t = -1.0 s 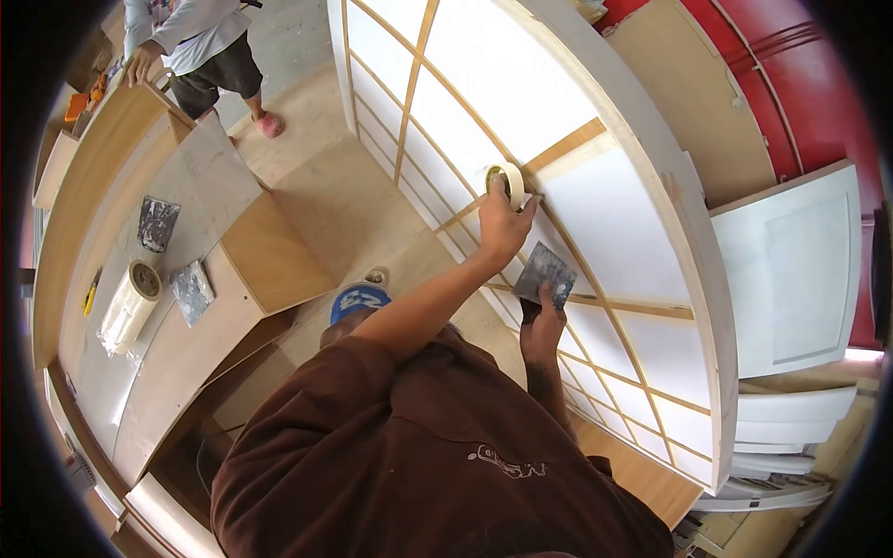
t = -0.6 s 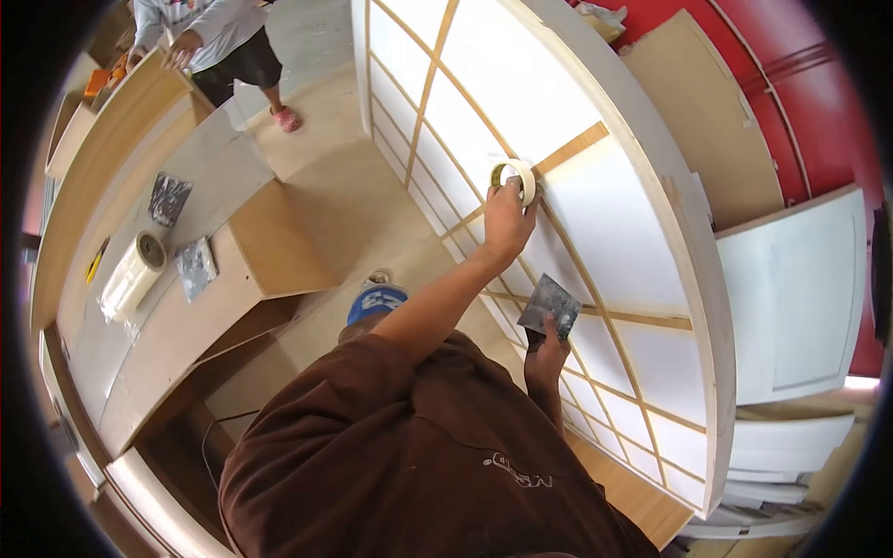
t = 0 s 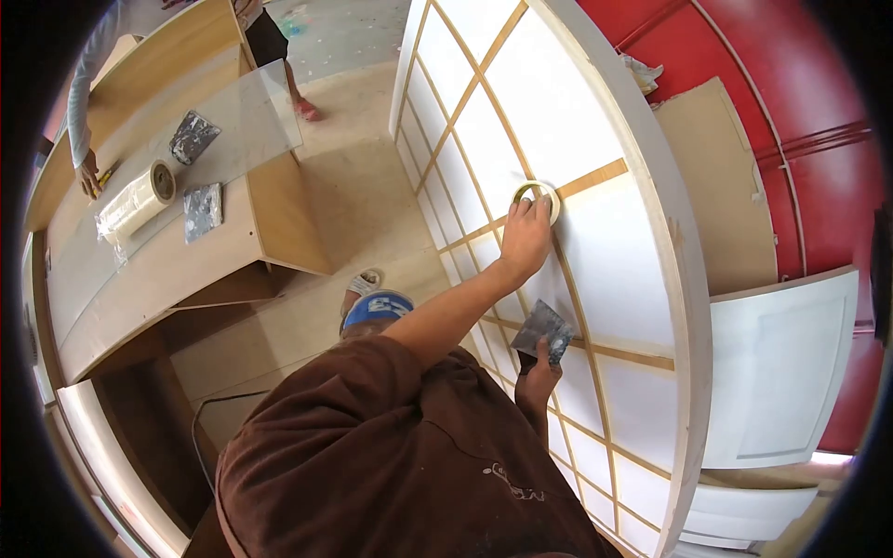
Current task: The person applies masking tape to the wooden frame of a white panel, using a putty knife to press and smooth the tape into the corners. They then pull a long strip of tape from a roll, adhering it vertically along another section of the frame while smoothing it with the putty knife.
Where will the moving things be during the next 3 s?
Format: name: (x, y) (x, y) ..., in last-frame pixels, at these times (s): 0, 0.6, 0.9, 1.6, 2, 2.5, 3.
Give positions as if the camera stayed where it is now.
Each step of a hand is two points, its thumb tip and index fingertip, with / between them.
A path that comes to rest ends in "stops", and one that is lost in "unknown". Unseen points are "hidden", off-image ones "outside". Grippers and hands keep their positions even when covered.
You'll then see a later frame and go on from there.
metal putty knife: (541, 336) (535, 336) (529, 337) (525, 347) stops
right hand: (544, 335)/(539, 330) (535, 338)/(532, 332) (528, 339)/(525, 334) (523, 348)/(520, 342) (523, 350)/(518, 346) stops

